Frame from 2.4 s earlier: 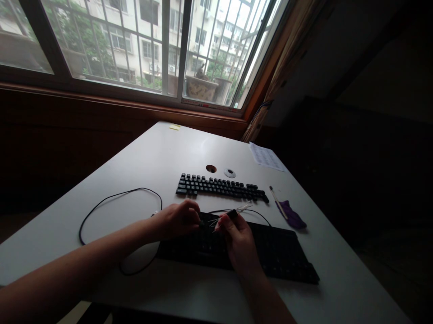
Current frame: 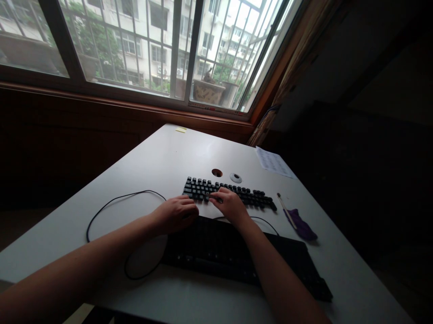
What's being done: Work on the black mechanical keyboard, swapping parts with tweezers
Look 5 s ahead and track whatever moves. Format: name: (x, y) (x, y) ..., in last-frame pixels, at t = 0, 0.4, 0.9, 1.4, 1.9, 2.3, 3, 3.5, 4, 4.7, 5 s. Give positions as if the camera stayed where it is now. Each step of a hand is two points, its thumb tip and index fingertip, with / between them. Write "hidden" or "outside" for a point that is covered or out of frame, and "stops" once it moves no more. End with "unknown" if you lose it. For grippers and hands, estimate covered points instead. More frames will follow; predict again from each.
wire keycap puller with black handle: hidden (216, 201) (229, 192) (225, 228) (212, 249) (221, 236) (234, 232) (240, 233) (240, 234) (245, 232) (248, 235)
black keycap: hidden hidden hidden hidden hidden hidden hidden (216, 244) (214, 246) (211, 239) (210, 228)
left hand: (195, 215)/(196, 217) (195, 215)/(196, 218) (196, 218)/(197, 218) (197, 219)/(198, 218) (197, 218)/(198, 218) (198, 218)/(198, 219) (200, 220)/(202, 220) (212, 250)/(218, 240) (210, 257)/(212, 240) (208, 248)/(208, 234) (208, 232)/(207, 223)
right hand: (211, 199)/(208, 197) (210, 201)/(205, 199) (228, 191)/(224, 193) (222, 232)/(220, 234) (210, 253)/(209, 253) (219, 244)/(219, 249) (227, 235)/(226, 234) (230, 236)/(228, 238) (230, 237)/(227, 239) (242, 233)/(238, 235) (242, 235)/(247, 235)

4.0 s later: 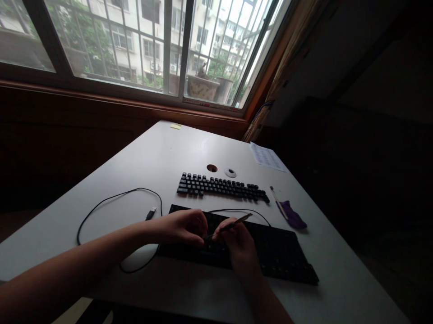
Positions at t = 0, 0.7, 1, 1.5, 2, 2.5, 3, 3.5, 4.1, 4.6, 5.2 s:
wire keycap puller with black handle: (233, 224) (238, 222) (240, 225) (217, 227) (218, 208) (214, 195) (217, 196) hidden hidden (236, 185) (230, 233)
black keycap: (208, 237) (205, 230) (204, 220) (205, 225) (206, 208) (206, 193) stops
left hand: (204, 247)/(206, 232) (203, 239)/(203, 226) (202, 224)/(201, 216) (202, 228)/(201, 219) (201, 214)/(201, 210) (198, 223)/(198, 222) (198, 223)/(198, 223) (198, 224)/(198, 223) (198, 223)/(198, 224) (198, 224)/(199, 225) (198, 227)/(198, 229)
right hand: (223, 228)/(221, 230) (235, 223)/(232, 225) (235, 226)/(240, 225) (208, 232)/(207, 223) (209, 211)/(209, 204) (210, 197)/(208, 193) (213, 197)/(210, 194) (211, 198)/(206, 195) (210, 198)/(204, 194) (229, 185)/(222, 186) (216, 240)/(219, 240)

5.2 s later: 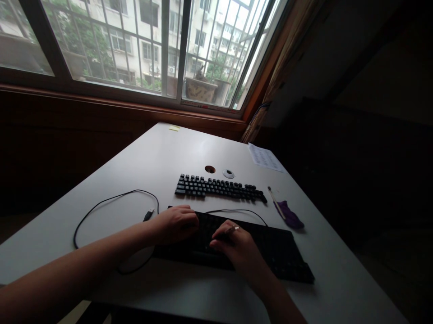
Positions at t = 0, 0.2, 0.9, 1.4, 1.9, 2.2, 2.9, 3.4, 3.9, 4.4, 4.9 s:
wire keycap puller with black handle: (227, 234) (212, 236) (232, 223) (229, 226) (226, 226) (226, 228) stops
left hand: (196, 228)/(196, 230) (197, 228)/(195, 229) (196, 232)/(198, 230) (204, 244)/(209, 235) (202, 241)/(208, 237) (201, 242)/(209, 239) (200, 248)/(208, 239) (204, 251)/(203, 244) (203, 251)/(212, 234) (200, 255)/(216, 229) (199, 254)/(214, 225)
right hand: (213, 241)/(216, 240) (206, 245)/(208, 245) (223, 222)/(224, 228) (219, 228)/(219, 229) (216, 230)/(217, 230) (217, 232)/(216, 233) (216, 235)/(216, 236) (218, 236)/(216, 236) stops

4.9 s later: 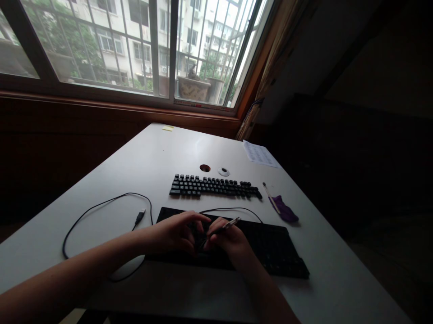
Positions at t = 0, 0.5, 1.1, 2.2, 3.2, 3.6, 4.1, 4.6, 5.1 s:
wire keycap puller with black handle: (222, 229) (222, 229) (225, 229) (231, 223) (222, 239) (216, 243) hidden hidden hidden
black keycap: hidden hidden hidden (197, 223) (200, 230) (200, 235) (210, 198) (205, 194) (204, 194)
left hand: (195, 253)/(209, 223) (196, 250)/(206, 227) (197, 244)/(204, 226) (195, 227)/(196, 218) (197, 231)/(196, 223) (197, 236)/(197, 227) (195, 235)/(201, 233) (196, 237)/(202, 236) (196, 238)/(201, 237)
right hand: (212, 237)/(212, 235) (213, 236)/(212, 235) (214, 235)/(213, 235) (223, 225)/(222, 231) (207, 237)/(203, 230) (204, 241)/(199, 233) (212, 202)/(210, 199) (207, 198)/(205, 194) (207, 197)/(206, 192)

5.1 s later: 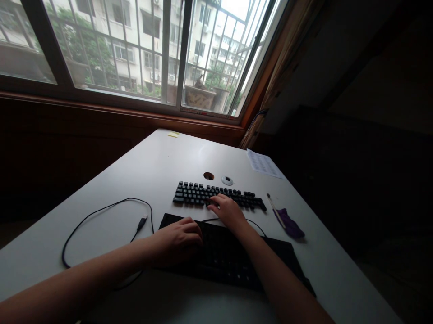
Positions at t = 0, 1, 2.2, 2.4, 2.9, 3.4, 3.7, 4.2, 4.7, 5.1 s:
wire keycap puller with black handle: hidden hidden hidden hidden (241, 224) (227, 246) (218, 251) (234, 241) (233, 236) (218, 225)
left hand: (198, 250)/(203, 249) (198, 250)/(204, 249) (197, 250)/(203, 250) (197, 249)/(204, 250) (198, 248)/(204, 248) (194, 242)/(201, 248) (196, 244)/(201, 249) (197, 245)/(201, 249) (202, 255)/(209, 243) (203, 238)/(202, 235)
right hand: (210, 206)/(209, 201) (210, 206)/(204, 203) (211, 205)/(205, 202) (213, 201)/(210, 197) (237, 222)/(230, 224) (217, 250)/(214, 251) (211, 257)/(210, 258) (220, 245)/(221, 249) (222, 240)/(221, 240) (208, 230)/(207, 230)

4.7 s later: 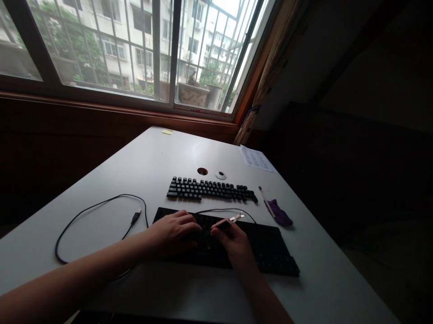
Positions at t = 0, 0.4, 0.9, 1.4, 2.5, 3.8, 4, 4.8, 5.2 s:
wire keycap puller with black handle: (224, 225) (209, 215) (208, 216) (212, 216) (222, 223) (221, 221) (221, 209) (216, 207) hidden
black keycap: hidden (195, 220) (193, 219) (197, 220) hidden (203, 212) (209, 204) (205, 203) (205, 203)
left hand: (195, 244)/(202, 233) (195, 228)/(195, 225) (192, 226)/(192, 214) (193, 228)/(194, 220) (189, 217)/(189, 212) (189, 212)/(189, 217) (189, 213)/(187, 218) (189, 216)/(185, 220) (188, 217)/(185, 221)
right hand: (213, 228)/(213, 230) (200, 220)/(200, 220) (200, 216)/(200, 217) (203, 215)/(204, 216) (215, 213)/(208, 212) (209, 215)/(205, 209) (213, 207)/(210, 203) (211, 205)/(207, 200) (216, 201)/(211, 197)

